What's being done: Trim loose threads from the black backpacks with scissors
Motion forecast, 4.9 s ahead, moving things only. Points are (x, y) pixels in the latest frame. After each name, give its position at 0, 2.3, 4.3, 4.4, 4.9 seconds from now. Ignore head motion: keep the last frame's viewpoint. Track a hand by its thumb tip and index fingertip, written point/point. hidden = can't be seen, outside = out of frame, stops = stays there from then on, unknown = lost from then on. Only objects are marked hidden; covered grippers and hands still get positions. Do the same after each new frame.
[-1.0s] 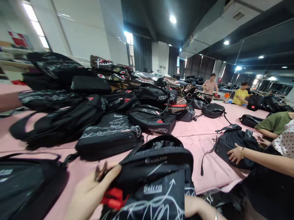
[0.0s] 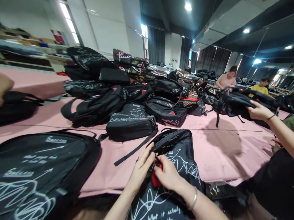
black backpack with white "Success" scribble print: (166, 183) (167, 197) (170, 180) stops
small thread snips with red ribbon: (156, 162) outside (204, 190) (202, 191) (210, 182)
left hand: (153, 153)/(152, 144) (180, 191)/(173, 199) (174, 153)/(172, 152) (175, 158)/(174, 153) (180, 154)/(180, 149)
right hand: (159, 168)/(155, 164) outside (207, 179)/(196, 167) (205, 179)/(195, 167) (208, 173)/(200, 166)

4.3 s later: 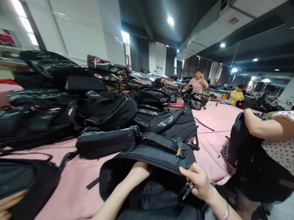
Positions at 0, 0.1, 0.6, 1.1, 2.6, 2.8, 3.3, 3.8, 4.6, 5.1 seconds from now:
black backpack with white "Success" scribble print: (154, 186) (154, 186) (152, 187) (153, 195) (150, 179) (150, 180) (153, 185) (150, 204) (147, 217) (150, 209)
small thread snips with red ribbon: (187, 189) (186, 191) (194, 181) (192, 159) hidden (153, 204) (159, 199) (159, 208) outside outside
left hand: (158, 159)/(156, 158) (159, 164)/(158, 160) (164, 159)/(165, 155) (167, 165)/(165, 158) (180, 167)/(183, 166) (177, 170)/(177, 169) (154, 145)/(150, 149) (144, 162)/(146, 153) (131, 202)/(141, 196) (168, 191)/(169, 193)
right hand: (191, 179)/(179, 168) (190, 179)/(178, 169) (192, 173)/(184, 168) (185, 160)/(187, 152) (163, 201)/(159, 191) (160, 201)/(157, 192) (164, 192)/(164, 195) (166, 197)/(163, 201) (166, 196)/(163, 196) (164, 205)/(164, 212)

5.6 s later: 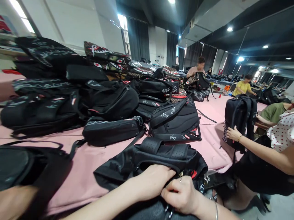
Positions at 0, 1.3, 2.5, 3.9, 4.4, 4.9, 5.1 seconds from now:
black backpack with white "Success" scribble print: (154, 186) (153, 193) (159, 181) (158, 152) (156, 152) stops
small thread snips with red ribbon: (168, 213) (165, 199) (191, 156) hidden hidden (189, 159) (190, 161)
left hand: (168, 183)/(174, 181) (148, 191)/(159, 175) (126, 169)/(126, 165) (190, 164)/(190, 161) (190, 157)/(189, 153) (189, 153)/(188, 150) (186, 141)/(186, 141)
right hand: (166, 193)/(164, 197) (170, 178)/(164, 178) (187, 157)/(187, 154) unknown

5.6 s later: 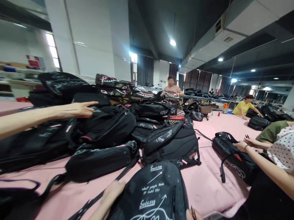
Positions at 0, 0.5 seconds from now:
black backpack with white "Success" scribble print: (152, 199) outside
small thread snips with red ribbon: (193, 214) (204, 206)
right hand: (193, 200)/(192, 197) (199, 205)/(196, 207)

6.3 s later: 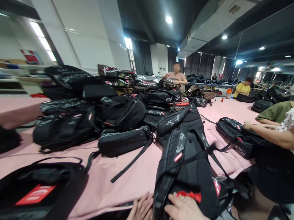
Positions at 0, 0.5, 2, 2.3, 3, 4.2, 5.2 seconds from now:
small thread snips with red ribbon: (181, 197) (183, 203) hidden hidden (182, 190) (180, 194) (183, 184)
right hand: (167, 217)/(165, 208) outside unknown

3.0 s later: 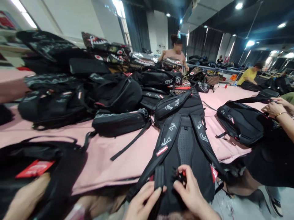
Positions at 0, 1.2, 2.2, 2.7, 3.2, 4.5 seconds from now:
black backpack with white "Success" scribble print: (183, 165) (181, 159) (180, 158) (181, 159) (181, 162) (172, 165)
small thread snips with red ribbon: (179, 177) (176, 180) (181, 170) (177, 181) (187, 158) (174, 140)
right hand: (178, 183)/(178, 173) (176, 182)/(173, 180) (180, 173)/(180, 167) (179, 183)/(176, 185) (187, 159)/(186, 154) (175, 140)/(172, 140)

